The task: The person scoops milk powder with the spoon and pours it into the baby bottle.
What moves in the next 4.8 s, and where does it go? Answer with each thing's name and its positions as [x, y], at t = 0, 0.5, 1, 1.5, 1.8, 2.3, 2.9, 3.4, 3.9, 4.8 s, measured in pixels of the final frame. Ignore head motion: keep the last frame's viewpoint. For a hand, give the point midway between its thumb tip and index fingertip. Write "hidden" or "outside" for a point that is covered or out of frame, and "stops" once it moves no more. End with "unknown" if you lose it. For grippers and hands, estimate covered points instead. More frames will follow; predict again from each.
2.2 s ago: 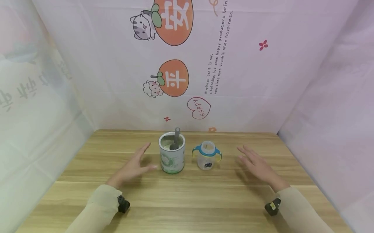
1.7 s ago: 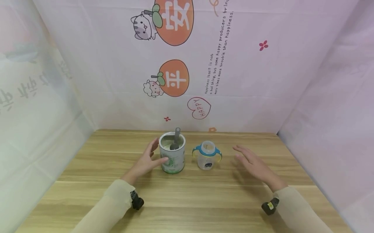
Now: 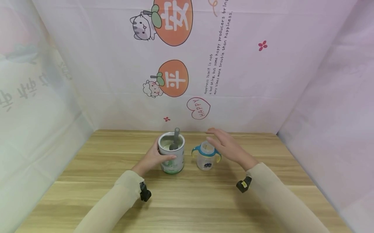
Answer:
right hand: [210, 135] [198, 132] [187, 129] [179, 129] [178, 131] [179, 139] [178, 142] stops

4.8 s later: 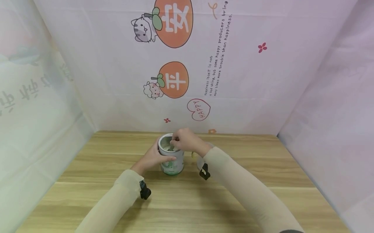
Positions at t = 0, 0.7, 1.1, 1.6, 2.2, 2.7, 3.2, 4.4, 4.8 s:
metal measuring spoon: [172, 145] [173, 144] [175, 144] [177, 142] [179, 140] [182, 135] [190, 134] [213, 139] [215, 141]
right hand: [176, 144] [180, 139] [186, 137] [188, 135] [190, 133] [194, 127] [202, 127] [226, 134] [228, 136]

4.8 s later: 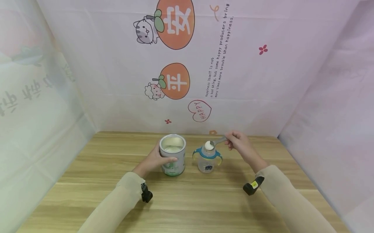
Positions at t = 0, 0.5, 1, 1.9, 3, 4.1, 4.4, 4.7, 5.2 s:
metal measuring spoon: [216, 142] [215, 145] [214, 147] [214, 148] [215, 145] [214, 140] [210, 139] [203, 137] [193, 135]
right hand: [229, 137] [226, 139] [223, 144] [222, 151] [227, 144] [229, 137] [225, 135] [218, 133] [208, 131]

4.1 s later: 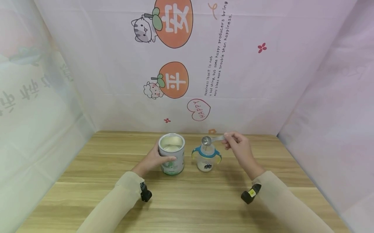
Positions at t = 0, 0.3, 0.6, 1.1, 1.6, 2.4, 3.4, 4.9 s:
metal measuring spoon: [213, 139] [209, 138] [202, 136] [192, 134] [185, 135] [176, 143] [170, 145] [169, 145]
right hand: [228, 136] [224, 134] [217, 132] [207, 130] [198, 130] [182, 138] [175, 142] [172, 142]

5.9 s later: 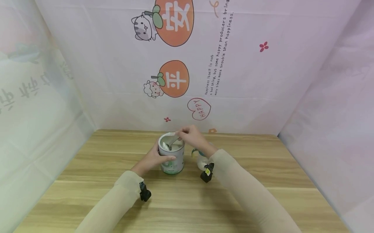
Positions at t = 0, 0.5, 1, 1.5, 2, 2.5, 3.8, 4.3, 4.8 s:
metal measuring spoon: [172, 143] [174, 141] [176, 139] [178, 136] [177, 136] [181, 134] [201, 131] [210, 135] [214, 139]
right hand: [180, 135] [186, 133] [188, 132] [191, 131] [191, 131] [194, 128] [215, 127] [224, 130] [228, 134]

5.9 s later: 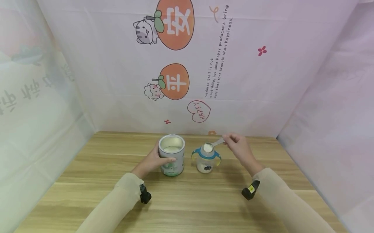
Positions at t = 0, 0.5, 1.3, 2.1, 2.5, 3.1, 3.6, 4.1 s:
right hand: [227, 138] [223, 142] [219, 147] [218, 152] [218, 152] [220, 148] [223, 145] [226, 140]

